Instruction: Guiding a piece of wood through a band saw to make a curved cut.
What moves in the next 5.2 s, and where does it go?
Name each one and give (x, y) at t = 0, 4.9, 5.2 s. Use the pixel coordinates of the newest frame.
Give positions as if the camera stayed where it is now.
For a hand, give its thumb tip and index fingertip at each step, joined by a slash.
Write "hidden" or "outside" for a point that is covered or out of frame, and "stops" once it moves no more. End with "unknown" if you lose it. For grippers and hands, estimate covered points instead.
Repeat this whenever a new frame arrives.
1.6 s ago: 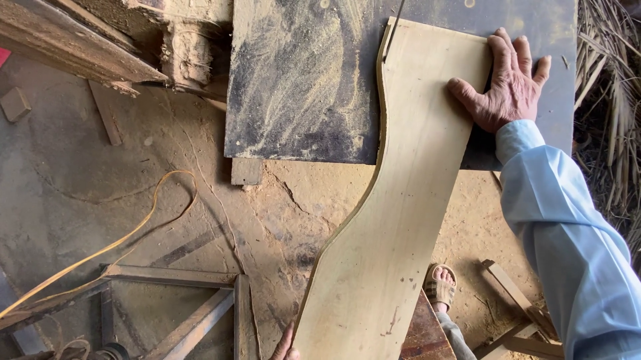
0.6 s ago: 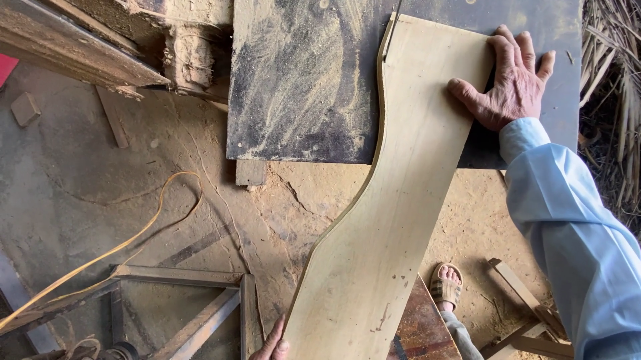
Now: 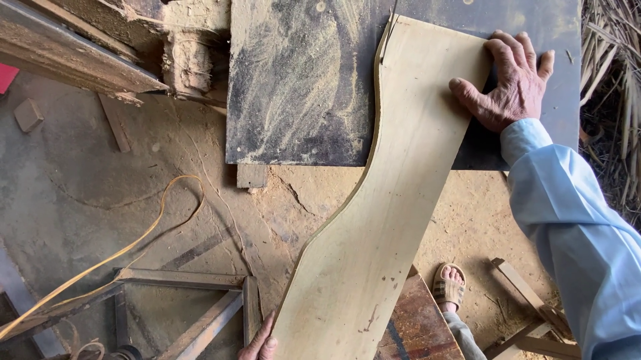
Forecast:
pale wooden board with a curved edge: (389, 206) (379, 197) (374, 195)
left hand: (272, 340)/(271, 318) (255, 313)/(257, 294) (253, 312)/(254, 293)

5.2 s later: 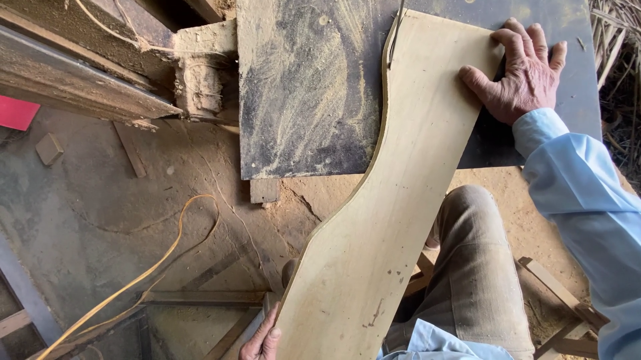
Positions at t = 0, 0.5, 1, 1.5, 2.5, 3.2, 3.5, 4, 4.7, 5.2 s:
pale wooden board with a curved edge: (392, 199) (393, 198) (392, 195) (392, 193) (393, 187) (393, 185) (392, 183) (394, 182) (394, 178) (397, 176)
left hand: (276, 330)/(275, 309) (272, 324)/(271, 304) (268, 322)/(268, 299) (271, 319)/(271, 298) (270, 314)/(270, 292) (273, 311)/(272, 289) (273, 310)/(272, 288) (276, 310)/(275, 286) (278, 307)/(278, 284) (284, 309)/(282, 287)
right hand: (465, 73)/(493, 40) (463, 73)/(494, 39) (464, 69)/(495, 36) (464, 66)/(493, 32) (463, 60)/(496, 24) (465, 56)/(498, 16) (464, 54)/(498, 14) (464, 50)/(499, 12) (463, 46)/(499, 9) (454, 90)/(488, 52)

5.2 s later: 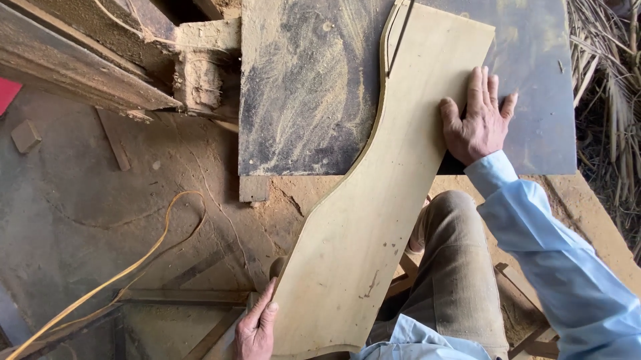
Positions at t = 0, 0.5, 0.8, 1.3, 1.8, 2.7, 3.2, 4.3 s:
pale wooden board with a curved edge: (390, 179) (389, 177) (389, 175) (390, 173) (392, 170) (396, 166) (397, 164) (400, 164)
left hand: (273, 306)/(272, 284) (274, 304)/(272, 282) (275, 303)/(273, 281) (280, 302)/(277, 280) (284, 300)/(282, 278) (298, 304)/(291, 278) (301, 302)/(293, 276) (313, 307)/(303, 279)
right hand: (446, 101)/(478, 68) (446, 93)/(475, 61) (446, 90)/(475, 58) (446, 85)/(475, 52) (447, 80)/(474, 46) (446, 72)/(472, 36) (447, 68)/(472, 32) (447, 63)/(470, 30)

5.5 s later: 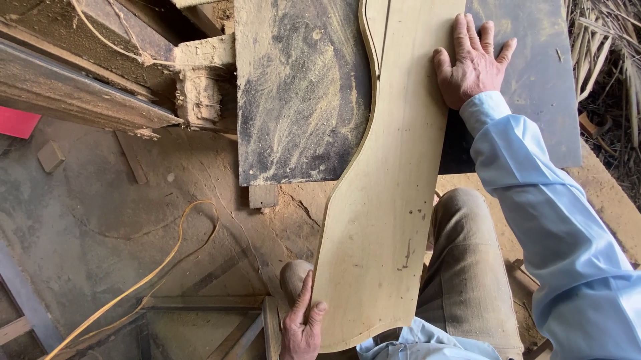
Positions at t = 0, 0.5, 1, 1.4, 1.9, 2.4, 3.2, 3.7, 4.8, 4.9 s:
pale wooden board with a curved edge: (397, 158) (398, 155) (399, 153) (399, 152) (399, 151) (399, 149) (401, 146) (404, 144) (405, 139) (406, 138)
left hand: (321, 304)/(309, 275) (327, 303)/(315, 274) (329, 301)/(318, 272) (331, 298)/(318, 270) (332, 296)/(318, 268) (335, 294)/(321, 267) (341, 292)/(326, 266) (349, 292)/(332, 266) (358, 296)/(333, 261) (359, 295)/(334, 261)
right hand: (438, 51)/(462, 14) (437, 47)/(460, 10) (443, 215)/(473, 183) (411, 250)/(442, 215) (410, 246)/(442, 212) (413, 242)/(443, 208) (417, 237)/(447, 202) (424, 234)/(451, 200) (426, 226)/(454, 191) (427, 225)/(455, 190)

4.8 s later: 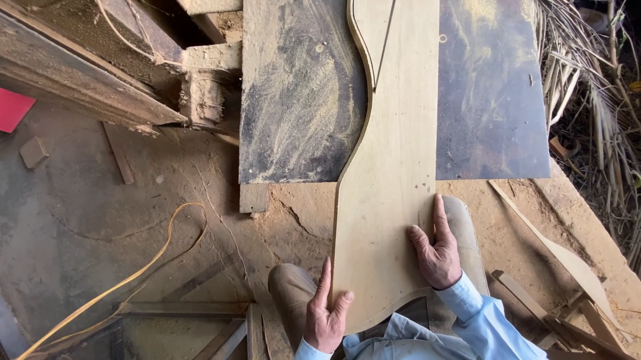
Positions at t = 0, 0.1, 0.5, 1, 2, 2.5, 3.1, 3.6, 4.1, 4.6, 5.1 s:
pale wooden board with a curved edge: (397, 147) (397, 146) (398, 143) (401, 141) (400, 137) (402, 136) (403, 133) (404, 131) (404, 129) stops
left hand: (348, 292)/(326, 259) (349, 292)/(327, 259) (353, 289)/(329, 257) (360, 286)/(335, 255) (364, 283)/(339, 253) (367, 281)/(341, 251) (372, 278)/(345, 249) (377, 277)/(350, 249) (380, 274)/(352, 246) (384, 272)/(356, 243) (390, 269)/(360, 241)
right hand: (414, 228)/(440, 197) (414, 227)/(440, 196) (417, 224)/(441, 192) (422, 218)/(447, 187) (421, 236)/(448, 203) (424, 233)/(449, 200) (428, 231)/(453, 195) (432, 227)/(456, 193) (433, 222)/(457, 188) (436, 218)/(459, 185) (441, 215)/(463, 181)

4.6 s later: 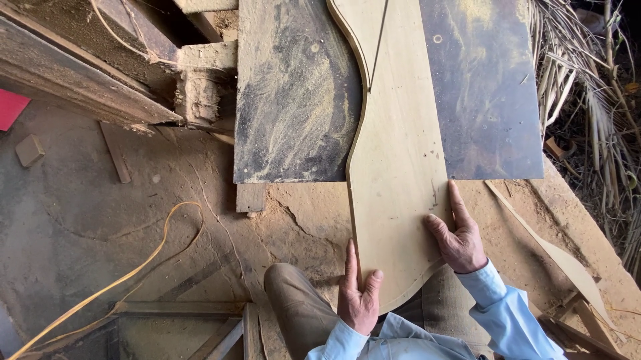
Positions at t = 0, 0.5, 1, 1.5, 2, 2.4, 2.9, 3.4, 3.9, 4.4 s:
pale wooden board with a curved edge: (400, 125) (400, 123) (402, 122) (403, 119) (402, 118) (403, 117) (405, 114) (406, 110) stops
left hand: (378, 270)/(351, 241) (384, 268)/(354, 240) (389, 267)/(358, 240) (391, 265)/(359, 237) (393, 263)/(362, 236) (394, 262)/(363, 235) (396, 258)/(364, 232) (396, 255)/(365, 229) stops
right hand: (430, 217)/(453, 183) (435, 214)/(457, 180) (438, 210)/(459, 174) (440, 206)/(460, 171) (442, 203)/(461, 169) (442, 201)/(461, 167) (444, 198)/(461, 166) (446, 209)/(466, 181) stops

